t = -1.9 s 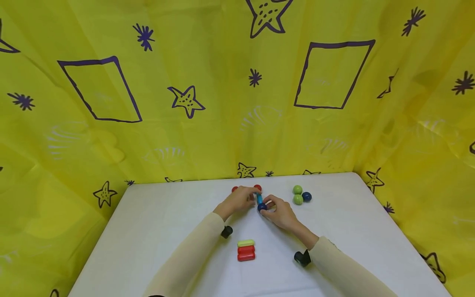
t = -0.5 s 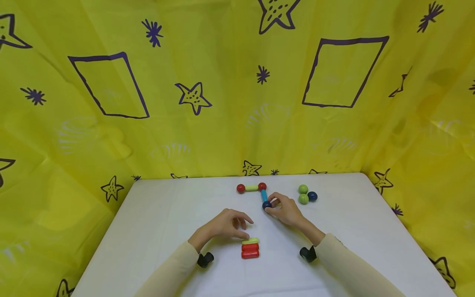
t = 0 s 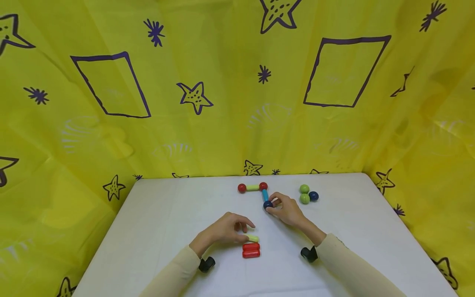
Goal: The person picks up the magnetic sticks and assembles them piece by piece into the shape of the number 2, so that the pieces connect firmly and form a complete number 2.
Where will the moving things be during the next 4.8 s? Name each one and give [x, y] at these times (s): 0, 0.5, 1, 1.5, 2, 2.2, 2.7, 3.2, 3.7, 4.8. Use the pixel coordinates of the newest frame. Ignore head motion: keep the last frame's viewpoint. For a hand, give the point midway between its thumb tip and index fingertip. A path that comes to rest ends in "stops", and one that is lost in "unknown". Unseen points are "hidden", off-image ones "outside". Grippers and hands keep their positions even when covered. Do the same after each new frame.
magnetic stick and ball assembly: [266, 195] [265, 195] [265, 195] [265, 195] [265, 194] [265, 194] [265, 193] [265, 193] [265, 193] [274, 201]
light green magnetic stick: [252, 238] [251, 236] [251, 233] [249, 216] [249, 207] [250, 205] [255, 204] [255, 204] [256, 203] [265, 212]
left hand: [255, 235] [254, 238] [254, 234] [252, 218] [252, 208] [253, 207] [258, 205] [259, 205] [259, 205] [263, 198]
right hand: [272, 206] [272, 206] [272, 207] [271, 206] [271, 205] [270, 205] [270, 205] [270, 205] [270, 205] [281, 213]

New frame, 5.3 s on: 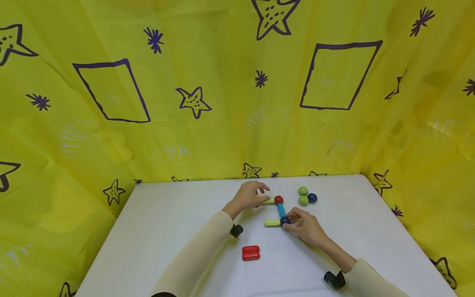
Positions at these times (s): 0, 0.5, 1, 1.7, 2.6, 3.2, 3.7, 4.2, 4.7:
magnetic stick and ball assembly: [281, 210] [287, 214] [289, 217] [289, 218] [289, 217] [287, 213] [285, 208] [280, 201] [278, 200]
light green magnetic stick: [272, 223] [278, 228] [282, 230] [284, 229] [283, 230] [279, 226] [275, 220] [271, 213] [270, 212]
green magnetic ball: [304, 200] [304, 200] [304, 200] [304, 200] [302, 198] [290, 194] [272, 198] [257, 206] [256, 211]
left hand: [273, 195] [295, 193] [308, 198] [310, 202] [307, 199] [296, 195] [277, 200] [262, 207] [261, 212]
right hand: [289, 223] [295, 227] [296, 229] [297, 229] [296, 229] [295, 227] [292, 220] [287, 213] [286, 211]

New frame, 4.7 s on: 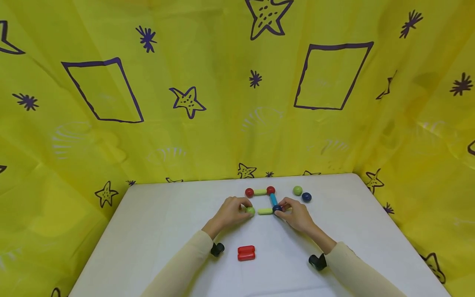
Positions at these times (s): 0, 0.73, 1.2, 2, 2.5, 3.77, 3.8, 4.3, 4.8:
magnetic stick and ball assembly: [273, 200] [271, 199] [270, 198] [266, 193] stops
light green magnetic stick: [265, 211] [263, 210] [262, 209] [257, 203] stops
green magnetic ball: [251, 211] [251, 210] [250, 209] [246, 203] stops
left hand: [256, 212] [257, 211] [256, 210] [250, 203] stops
right hand: [281, 211] [279, 209] [278, 209] [272, 203] [271, 201] [261, 217] [260, 219] [250, 235] [246, 246]

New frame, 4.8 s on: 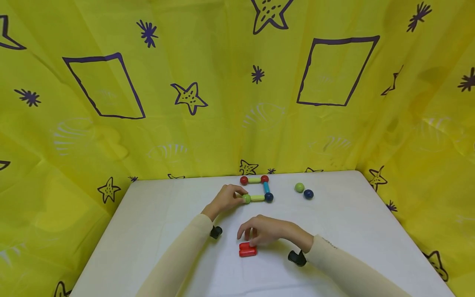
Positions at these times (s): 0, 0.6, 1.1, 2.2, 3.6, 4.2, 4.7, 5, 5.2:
red magnetic stick: [247, 246] [247, 246] [248, 245] [255, 221] [251, 210] stops
right hand: [248, 243] [249, 246] [249, 246] [257, 221] [254, 208] stops

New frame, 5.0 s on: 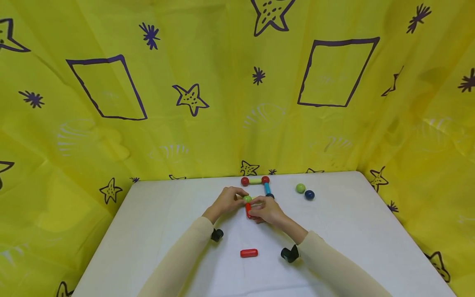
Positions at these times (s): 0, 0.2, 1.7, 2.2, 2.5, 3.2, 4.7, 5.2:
dark blue magnetic ball: [310, 195] [310, 195] [310, 195] [309, 195] [309, 194] [309, 194] [292, 204] [274, 212]
right hand: [253, 209] [255, 210] [301, 195] [311, 194] [312, 194] [312, 195] [295, 206] [277, 214]

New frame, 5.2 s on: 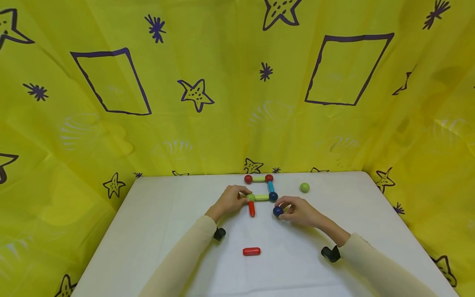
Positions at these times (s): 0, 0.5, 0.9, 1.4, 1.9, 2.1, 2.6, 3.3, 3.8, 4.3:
dark blue magnetic ball: [278, 211] [264, 216] [259, 220] [254, 220] stops
right hand: [281, 213] [267, 218] [261, 222] [256, 222] [256, 222] [257, 223] [262, 226] [255, 243] [252, 253] [253, 254]

